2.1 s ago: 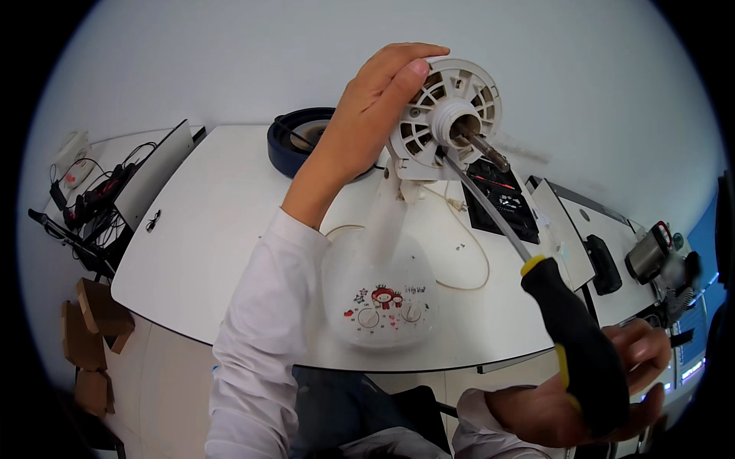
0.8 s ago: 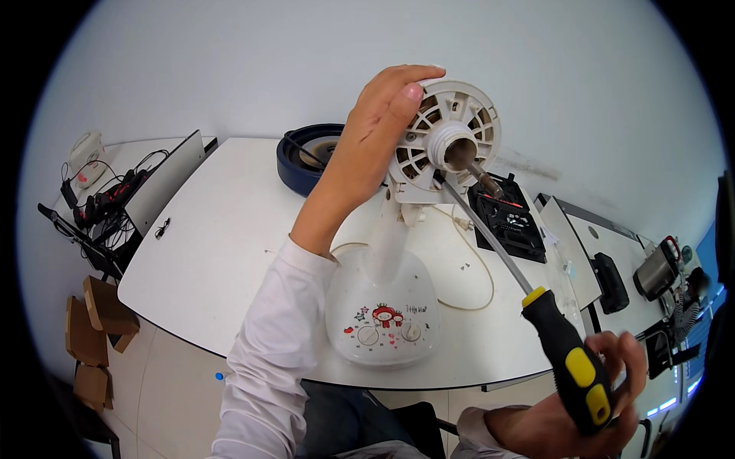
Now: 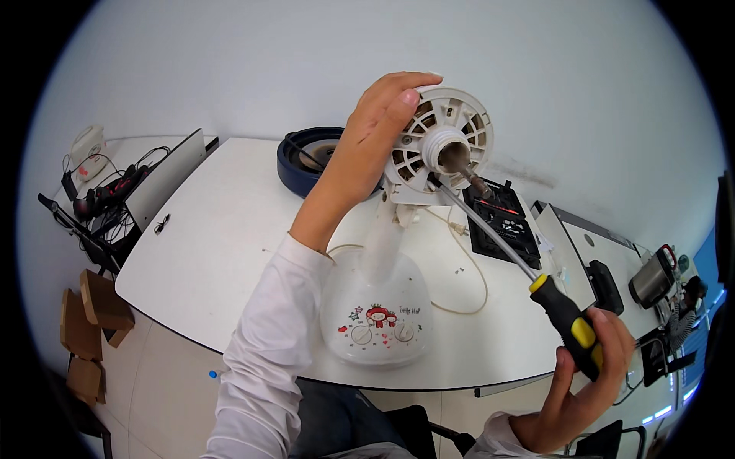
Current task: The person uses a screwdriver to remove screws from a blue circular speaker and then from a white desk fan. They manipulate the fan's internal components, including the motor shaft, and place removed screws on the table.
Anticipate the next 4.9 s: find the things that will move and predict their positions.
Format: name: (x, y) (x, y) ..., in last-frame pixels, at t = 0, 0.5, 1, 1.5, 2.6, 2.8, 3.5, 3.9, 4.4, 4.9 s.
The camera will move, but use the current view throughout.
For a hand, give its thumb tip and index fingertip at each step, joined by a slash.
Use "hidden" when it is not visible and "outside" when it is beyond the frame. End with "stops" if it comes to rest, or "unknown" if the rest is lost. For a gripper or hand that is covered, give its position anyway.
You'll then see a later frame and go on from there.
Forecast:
right hand: (567, 354)/(593, 317) (571, 379)/(607, 336) (571, 404)/(643, 399) (600, 379)/(658, 345) (616, 369)/(657, 324) (593, 375)/(639, 337) (571, 365)/(604, 364) (568, 369)/(603, 362) (590, 375)/(647, 337) (570, 373)/(598, 359)

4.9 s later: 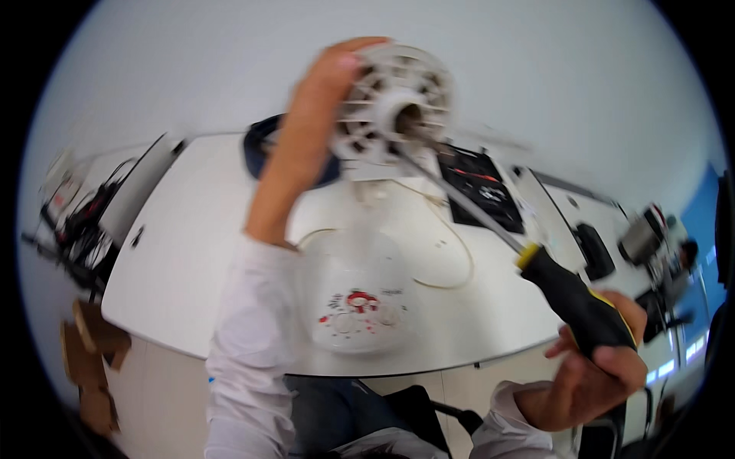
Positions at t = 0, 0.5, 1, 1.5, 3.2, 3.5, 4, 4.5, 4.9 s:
black and yellow screwdriver: (528, 257) (518, 261) (511, 252) (526, 252) (528, 274) (528, 272) (526, 269) (529, 266) (535, 273)
left hand: (349, 52)/(384, 50) (347, 52)/(368, 43) (326, 55)/(358, 49) (326, 54)/(349, 48) (351, 48)/(385, 48) (350, 47)/(386, 47) (352, 48)/(386, 48) (351, 48)/(386, 46) (366, 56)/(392, 43)
right hand: (571, 354)/(602, 338) (522, 376)/(578, 361) (521, 356)/(573, 318) (531, 363)/(574, 340) (543, 364)/(594, 354) (544, 365)/(594, 355) (544, 359)/(592, 350) (560, 342)/(600, 333) (561, 346)/(605, 327)

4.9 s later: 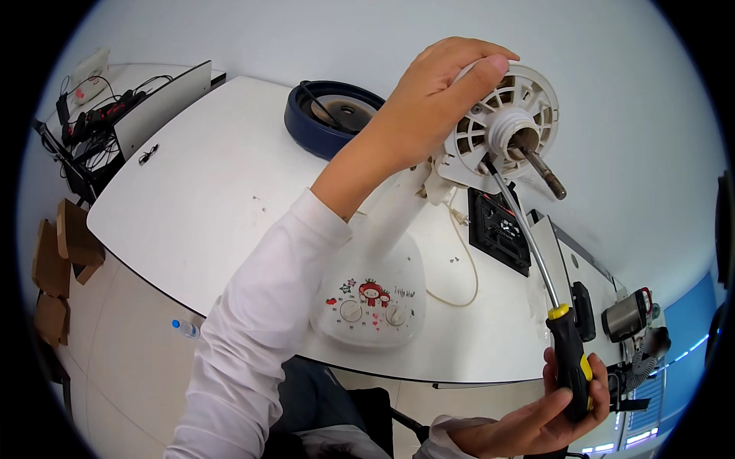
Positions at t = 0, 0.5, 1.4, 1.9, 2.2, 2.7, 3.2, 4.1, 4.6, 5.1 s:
black and yellow screwdriver: (558, 312) (589, 300) (587, 296) (581, 296) (546, 310) (489, 309) (454, 309) (453, 328) (425, 376) (470, 361)
small dark screw: hidden hidden hidden hidden hidden hidden hidden (505, 201) (401, 278) (447, 288)
left hand: (499, 65)/(509, 62) (500, 62)/(507, 71) (498, 64)/(508, 72) (493, 63)/(499, 63) (417, 166)/(410, 134) (480, 413)/(481, 357) (409, 377)/(447, 355) (398, 395)/(407, 367) (404, 295)/(404, 273) (442, 293)/(442, 287)
right hand: (566, 382)/(601, 375) (617, 394)/(646, 387) (614, 411)/(665, 393) (608, 406)/(648, 411) (524, 449)/(613, 438) (436, 428)/(472, 429) (468, 363)/(397, 350) (446, 376)/(410, 350) (449, 403)/(413, 397) (470, 387)/(451, 372)

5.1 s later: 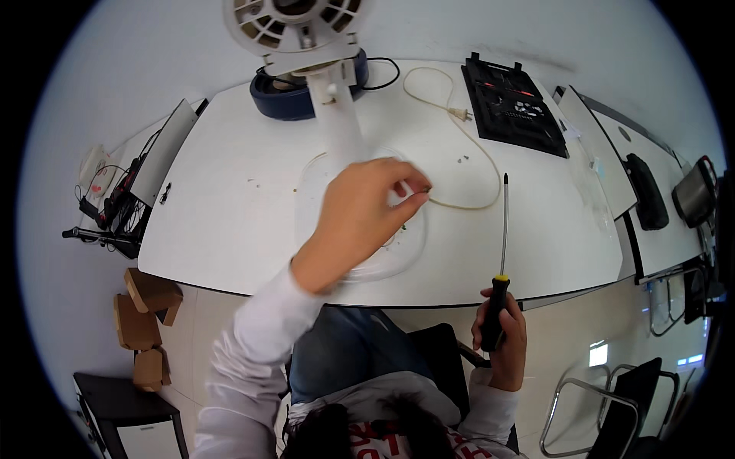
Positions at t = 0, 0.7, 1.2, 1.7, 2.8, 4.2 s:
black and yellow screwdriver: (502, 275) (522, 280) (527, 278) (554, 251) (401, 133) (345, 143)
small dark screw: (427, 190) (440, 167) (446, 156) hidden hidden hidden
left hand: (421, 199)/(419, 192) (434, 156)/(437, 153) (437, 150)/(450, 140) (273, 139)/(205, 70) (325, 61)/outside (319, 63)/outside
right hand: (505, 310)/(484, 293) (528, 308)/(510, 295) (548, 310)/(523, 287) (561, 328)/(583, 286) (428, 331)/(530, 313) (358, 345)/(407, 376)

